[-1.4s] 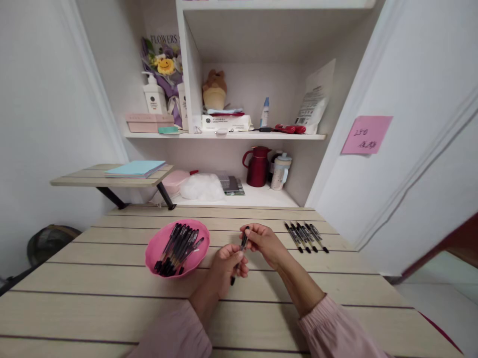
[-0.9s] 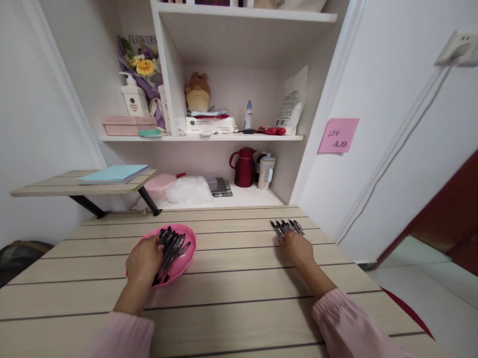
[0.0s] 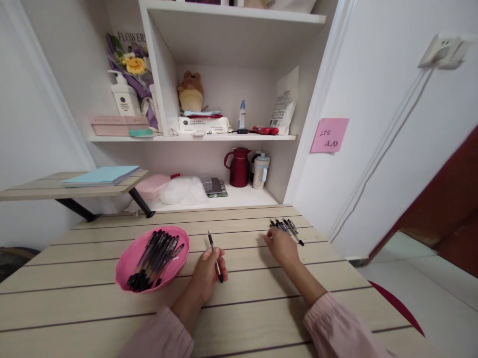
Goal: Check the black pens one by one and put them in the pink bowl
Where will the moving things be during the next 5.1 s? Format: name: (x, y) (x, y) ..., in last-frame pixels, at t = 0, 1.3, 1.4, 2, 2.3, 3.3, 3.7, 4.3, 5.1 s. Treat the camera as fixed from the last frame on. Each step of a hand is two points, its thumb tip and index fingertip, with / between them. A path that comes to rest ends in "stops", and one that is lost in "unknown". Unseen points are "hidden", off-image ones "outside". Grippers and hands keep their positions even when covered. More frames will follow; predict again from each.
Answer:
black gel pen: (216, 258) (230, 256) (231, 255) (229, 257) (230, 256) (231, 259) (231, 261) (231, 259) (230, 257)
left hand: (221, 249)/(223, 255) (235, 258)/(237, 265) stops
right hand: (264, 239)/(267, 242) (243, 234)/(243, 233) (241, 236)/(240, 236) (235, 241)/(238, 245) (238, 238)/(236, 239) (238, 246)/(237, 244) (238, 246)/(242, 247) (238, 246)/(242, 248) (276, 228)/(276, 230)

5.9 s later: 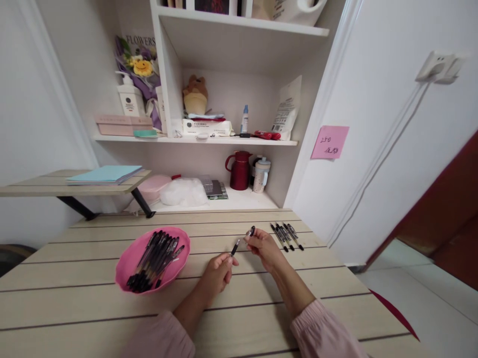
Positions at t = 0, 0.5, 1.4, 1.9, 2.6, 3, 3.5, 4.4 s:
black gel pen: (230, 258) (232, 259) (231, 261) (219, 244) (159, 255) (162, 252) (165, 253) hidden
black gel pen: (280, 238) (280, 238) (280, 238) (280, 238) (280, 238) (280, 238) (280, 238) (225, 253)
clear pen cap with black clip: (250, 233) (249, 234) (239, 245) (227, 230) hidden hidden hidden hidden
left hand: (234, 257)/(236, 264) (236, 259)/(238, 267) (235, 262)/(237, 268) (218, 249)/(221, 249) (162, 251)/(162, 250) (165, 252)/(165, 253) (166, 260)/(166, 260) (231, 248)/(229, 255)
right hand: (243, 237)/(246, 238) (243, 235)/(244, 234) (231, 249)/(234, 251) (248, 236)/(242, 240) (242, 240)/(238, 249) (240, 242)/(236, 252) (282, 241)/(284, 241) (257, 249)/(259, 253)

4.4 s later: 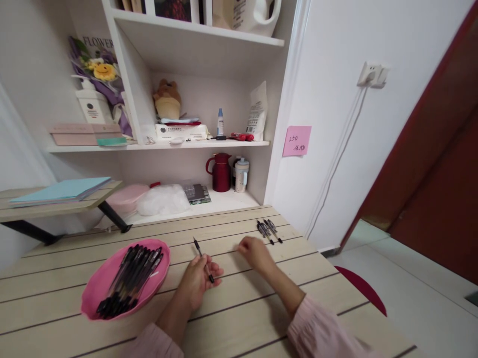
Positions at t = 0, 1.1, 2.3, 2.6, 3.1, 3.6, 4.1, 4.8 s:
black gel pen: (204, 261) (218, 260) stops
left hand: (211, 254)/(211, 261) (224, 264)/(223, 274) (221, 266)/(221, 275) stops
right hand: (239, 250)/(241, 254) (236, 235)/(233, 235) (220, 238)/(221, 243) (218, 240)/(220, 245) (222, 239)/(218, 244) (226, 236)/(221, 241) (223, 245)/(226, 249) (224, 245)/(224, 245)

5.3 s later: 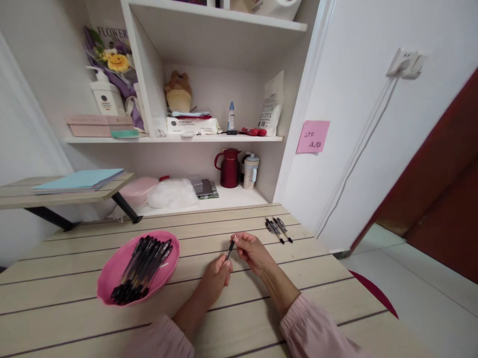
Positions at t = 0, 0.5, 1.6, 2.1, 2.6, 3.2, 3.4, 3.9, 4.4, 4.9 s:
black gel pen: (228, 256) (224, 253) (227, 256) (226, 255) (184, 240) (150, 259) hidden hidden hidden hidden
black gel pen: (276, 231) (276, 231) (276, 231) (276, 231) (276, 231) (276, 231) (276, 231) (275, 229) (217, 262) (222, 266)
clear pen cap with black clip: hidden (268, 224) (235, 235) (231, 240) (194, 225) hidden hidden hidden hidden hidden
left hand: (232, 262)/(230, 271) (229, 258)/(229, 267) (231, 261)/(231, 271) (231, 258)/(230, 268) (182, 251)/(186, 250) (165, 250)/(165, 254) (221, 262)/(224, 263) (235, 275)/(237, 272) (222, 257)/(220, 259) (227, 257)/(229, 265)
right hand: (233, 238)/(230, 239) (269, 224)/(273, 220) (231, 239)/(234, 238) (226, 245)/(232, 247) (234, 258)/(237, 264) (233, 263)/(233, 268) (236, 255)/(236, 261) (280, 239)/(279, 239) (256, 245)/(258, 248) (279, 230)/(280, 231)

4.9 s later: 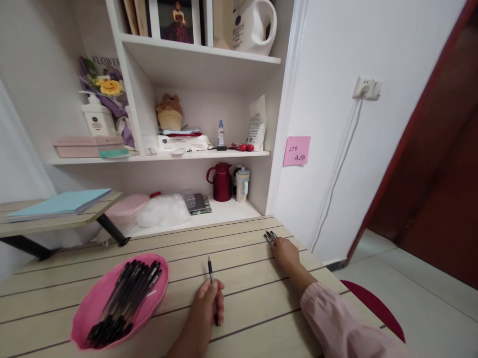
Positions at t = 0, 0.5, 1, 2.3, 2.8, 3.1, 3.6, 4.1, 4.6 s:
black gel pen: (214, 291) (222, 290) (222, 288) (220, 285) (221, 287) (221, 285) (221, 287) (220, 286) (220, 283)
left hand: (219, 280)/(222, 289) (230, 288)/(232, 298) (229, 287)/(231, 298) (226, 284)/(229, 295) stops
right hand: (273, 246)/(275, 247) (239, 250)/(237, 252) (228, 259)/(230, 262) (225, 262)/(222, 263) (224, 265)/(229, 268) (225, 264)/(229, 267) (224, 265)/(226, 266) (223, 264)/(227, 266) (226, 262)/(223, 262)

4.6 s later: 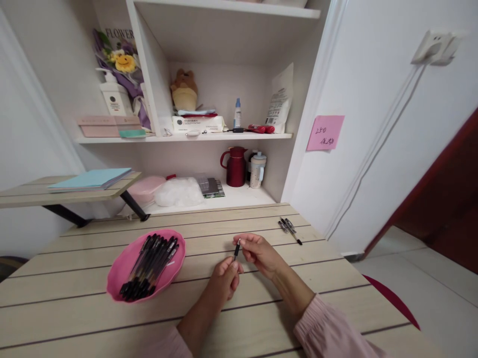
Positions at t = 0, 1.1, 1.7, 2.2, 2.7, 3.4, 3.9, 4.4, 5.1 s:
black gel pen: (234, 261) (230, 258) (232, 260) (232, 258) (231, 259) (228, 260) (201, 249) (149, 260) hidden
black gel pen: (294, 234) (294, 234) (294, 234) (294, 234) (294, 234) (291, 230) (283, 237) (280, 239) (227, 270)
clear pen cap with black clip: (282, 227) (280, 224) (256, 232) (240, 225) (233, 242) (228, 239) (205, 233) hidden hidden
left hand: (240, 262)/(241, 272) (235, 257)/(236, 268) (236, 258)/(238, 270) (236, 260)/(238, 271) (234, 258)/(236, 268) (232, 255)/(236, 262) (202, 255)/(202, 249) (154, 254)/(153, 255) (228, 257)/(230, 259)
right hand: (240, 242)/(236, 242) (283, 225)/(283, 226) (257, 232)/(257, 236) (238, 225)/(239, 222) (228, 244)/(229, 243) (292, 233)/(296, 233) (288, 244)/(292, 248) (289, 247)/(290, 251) (297, 230)/(300, 224)

